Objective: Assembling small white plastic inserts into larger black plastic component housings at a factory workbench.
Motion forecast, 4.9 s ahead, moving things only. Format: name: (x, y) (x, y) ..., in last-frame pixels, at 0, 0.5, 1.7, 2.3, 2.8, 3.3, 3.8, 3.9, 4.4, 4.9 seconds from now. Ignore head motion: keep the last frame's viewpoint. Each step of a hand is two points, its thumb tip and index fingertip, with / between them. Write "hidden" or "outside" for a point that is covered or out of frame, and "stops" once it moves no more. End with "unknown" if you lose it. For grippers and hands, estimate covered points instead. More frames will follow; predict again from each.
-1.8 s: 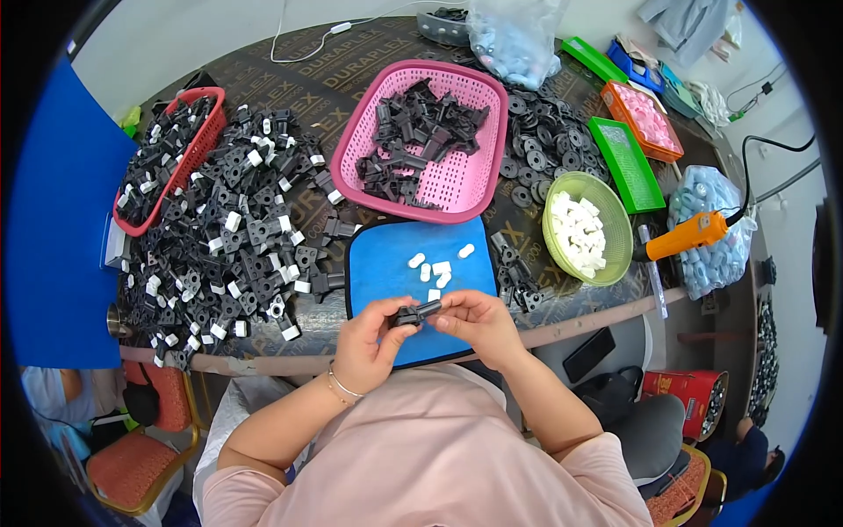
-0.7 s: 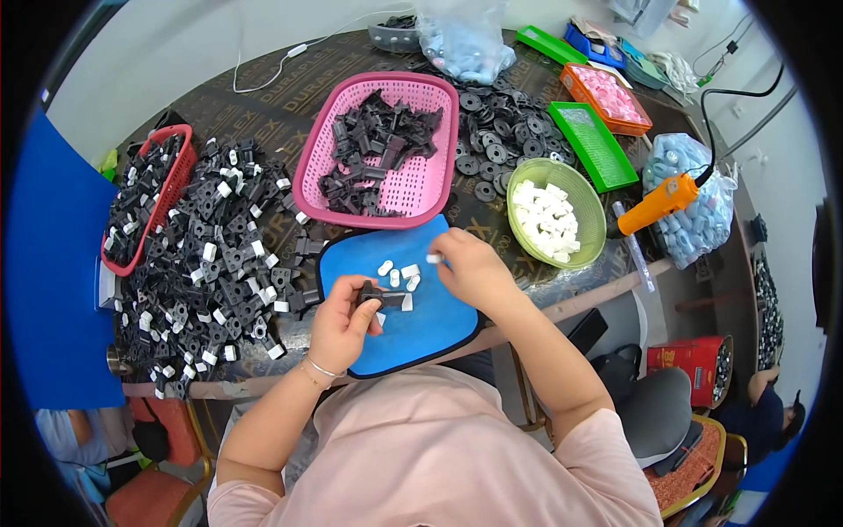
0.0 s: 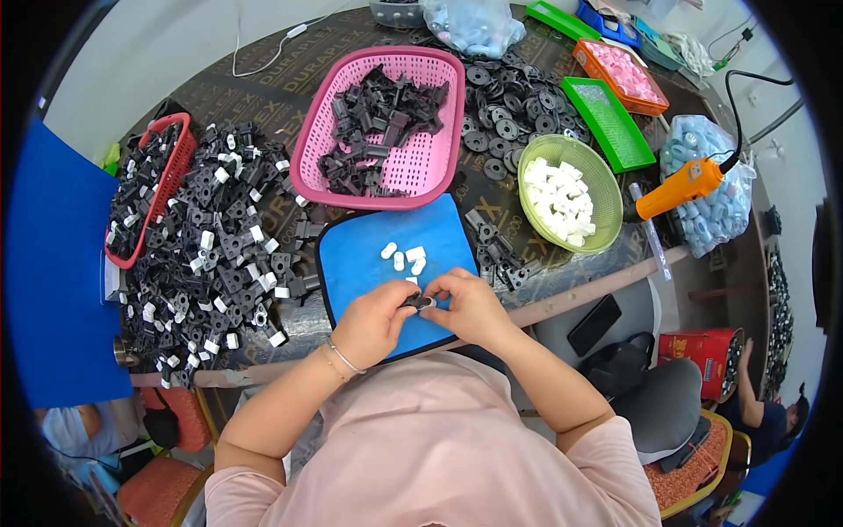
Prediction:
black plastic housing half: hidden hidden (428, 194) (405, 279) (409, 277) (413, 283) (373, 293) (355, 286) (421, 278) hidden
black plastic housing half: hidden hidden hidden hidden (427, 271) (418, 283) (377, 292) (359, 285) (424, 278) hidden
small white plastic insert: (418, 266) (418, 266) (418, 266) (418, 266) (418, 266) (418, 266) (418, 266) (418, 266) (441, 280) hidden
left hand: (412, 308)/(418, 291) (438, 321)/(450, 301) (347, 265)/(343, 238) (393, 286)/(397, 266) (385, 267)/(412, 261) (406, 292)/(410, 271) (367, 303)/(369, 285) (351, 296)/(351, 276) (408, 288)/(414, 268) (443, 295)/(451, 284)
right hand: (426, 311)/(431, 295) (439, 310)/(438, 298) (436, 219)/(441, 199) (475, 230)/(478, 209) (445, 261)/(442, 238) (433, 279)/(431, 267) (440, 293)/(437, 271) (444, 272)/(440, 247) (443, 287)/(439, 264) (445, 290)/(447, 260)

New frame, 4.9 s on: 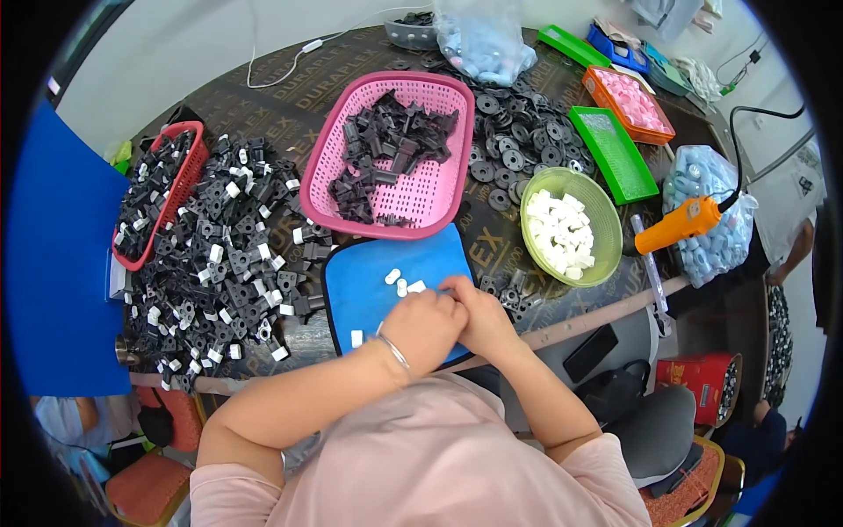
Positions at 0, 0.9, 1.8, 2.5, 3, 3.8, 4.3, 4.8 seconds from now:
black plastic housing half: hidden hidden (404, 301) (384, 289) (413, 316) (410, 323) (354, 311) (383, 301)
black plastic housing half: hidden hidden hidden (471, 285) (427, 317) (414, 322) (356, 312) (385, 301)
left hand: (443, 323)/(451, 313) (276, 249)/(267, 229) (400, 327)/(397, 294) (367, 295)/(373, 272) (385, 288)/(419, 294) (399, 332)/(407, 309) (344, 319)/(346, 298) (375, 309)/(377, 287)
right hand: (446, 317)/(448, 288) (382, 199)/(371, 186) (445, 335)/(443, 312) (491, 300)/(488, 272) (449, 316)/(443, 304) (428, 332)/(428, 316) (380, 201)/(373, 185) (441, 306)/(423, 289)

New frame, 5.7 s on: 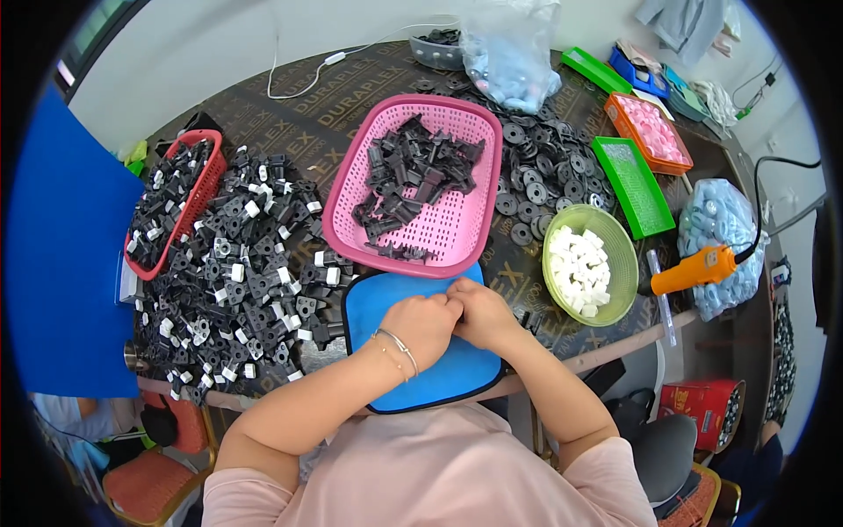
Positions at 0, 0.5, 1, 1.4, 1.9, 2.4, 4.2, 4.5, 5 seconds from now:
black plastic housing half: hidden hidden hidden (324, 269) (361, 301) (386, 315) (405, 338) stops
black plastic housing half: hidden hidden hidden hidden (366, 300) (390, 316) (407, 340) stops
left hand: (442, 324)/(449, 315) (333, 303)/(330, 269) (325, 238)/(325, 210) (300, 270)/(315, 254) (334, 283)/(367, 277) (374, 329)/(375, 299) (397, 348)/(402, 328) stops
right hand: (448, 323)/(448, 307) (443, 243)/(437, 222) (355, 230)/(334, 208) (381, 201)/(376, 196) (407, 308)/(388, 301) (413, 326)/(406, 302) (573, 257)/(576, 249) (587, 259)/(585, 247) (592, 260)/(590, 247)

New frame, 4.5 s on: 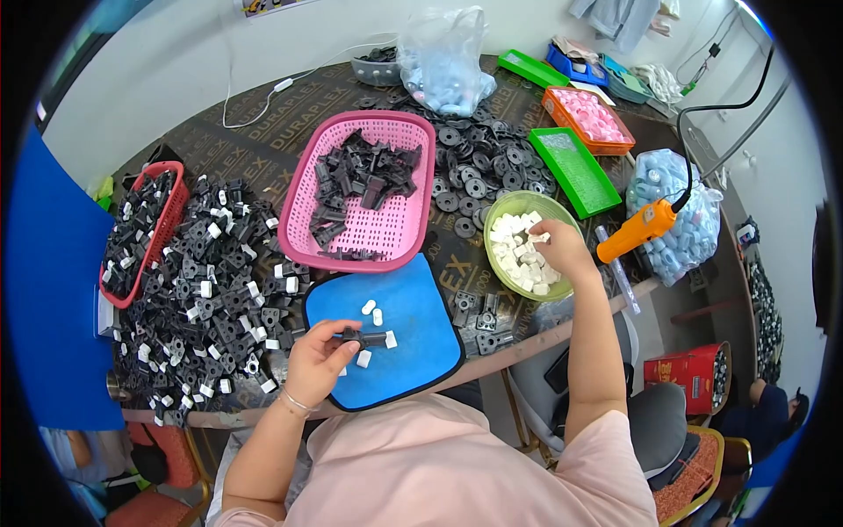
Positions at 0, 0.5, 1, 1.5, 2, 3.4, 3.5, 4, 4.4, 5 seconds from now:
black plastic housing half: (362, 337) (365, 338) (385, 335) hidden hidden hidden hidden hidden hidden hidden
black plastic housing half: (365, 339) (367, 339) (387, 335) hidden hidden hidden hidden hidden hidden hidden
small white plastic insert: hidden (535, 230) (420, 332) hidden hidden hidden hidden hidden hidden hidden
left hand: (357, 347)/(360, 327) (362, 346)/(365, 326) (387, 345)/(388, 323) (419, 343)/(424, 332) (429, 345)/(436, 332) (302, 314)/(304, 296) (302, 314)/(303, 296) (301, 317)/(302, 299) (304, 320)/(305, 303) (313, 319)/(316, 302)
right hand: (534, 243)/(531, 232) (538, 242)/(534, 230) (424, 339)/(407, 312) (426, 342)/(416, 309) (434, 338)/(424, 313) (366, 197)/(360, 173) (383, 218)/(367, 203) (378, 229)/(361, 202) (384, 175)/(374, 158) (412, 220)/(395, 213)

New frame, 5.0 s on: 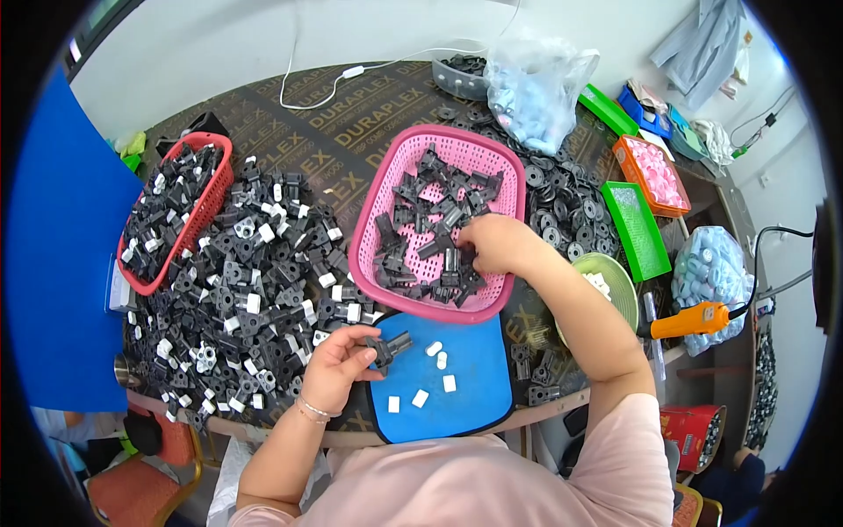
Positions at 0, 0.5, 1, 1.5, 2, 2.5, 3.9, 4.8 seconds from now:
black plastic housing half: (389, 348) (419, 356) (434, 373) (437, 386) (418, 377) (440, 373) hidden hidden
black plastic housing half: hidden (438, 351) (439, 371) (441, 386) (420, 377) (442, 373) hidden hidden
small white plastic insert: (433, 348) (433, 348) (433, 348) (433, 348) (433, 348) (433, 348) (433, 348) (464, 361)
small white plastic insert: (441, 360) (441, 360) (441, 360) (441, 360) (441, 360) (441, 360) (441, 360) (460, 372)
left hand: (372, 352)/(377, 333) (399, 347)/(415, 333) (411, 379)/(421, 356) (426, 403)/(429, 379) (404, 382)/(414, 364) (424, 384)/(438, 368) (343, 351)/(355, 321) (441, 374)/(455, 357)
right hand: (485, 260)/(468, 247) (456, 354)/(451, 327) (451, 379)/(452, 355) (451, 391)/(451, 375) (445, 384)/(458, 365) (455, 382)/(449, 363) (507, 374)/(513, 349) (508, 360)/(497, 352)

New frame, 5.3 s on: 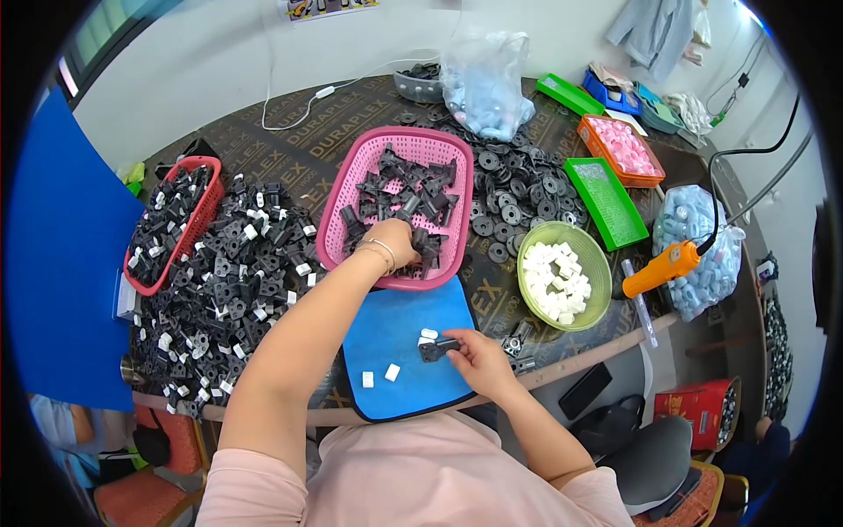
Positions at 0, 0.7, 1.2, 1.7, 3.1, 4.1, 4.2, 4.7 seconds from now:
black plastic housing half: (439, 349) (425, 310) (412, 325) (417, 337) hidden hidden hidden hidden
black plastic housing half: hidden (406, 313) (407, 325) (413, 337) hidden hidden hidden hidden
black plastic housing half: hidden hidden hidden hidden hidden (408, 215) (380, 244) (370, 321)
left hand: (412, 260)/(403, 246) (394, 279)/(413, 290) (370, 283)/(410, 308) (406, 347)/(416, 324) (440, 343)/(443, 334) (331, 286)/(323, 245) (364, 272)/(355, 230) (370, 322)/(366, 300)
right hand: (450, 357)/(447, 337) (451, 319)/(451, 293) (430, 336)/(431, 309) (429, 344)/(429, 324) (439, 342)/(441, 329) (425, 222)/(413, 211) (404, 243)/(382, 227) (562, 281)/(559, 259)

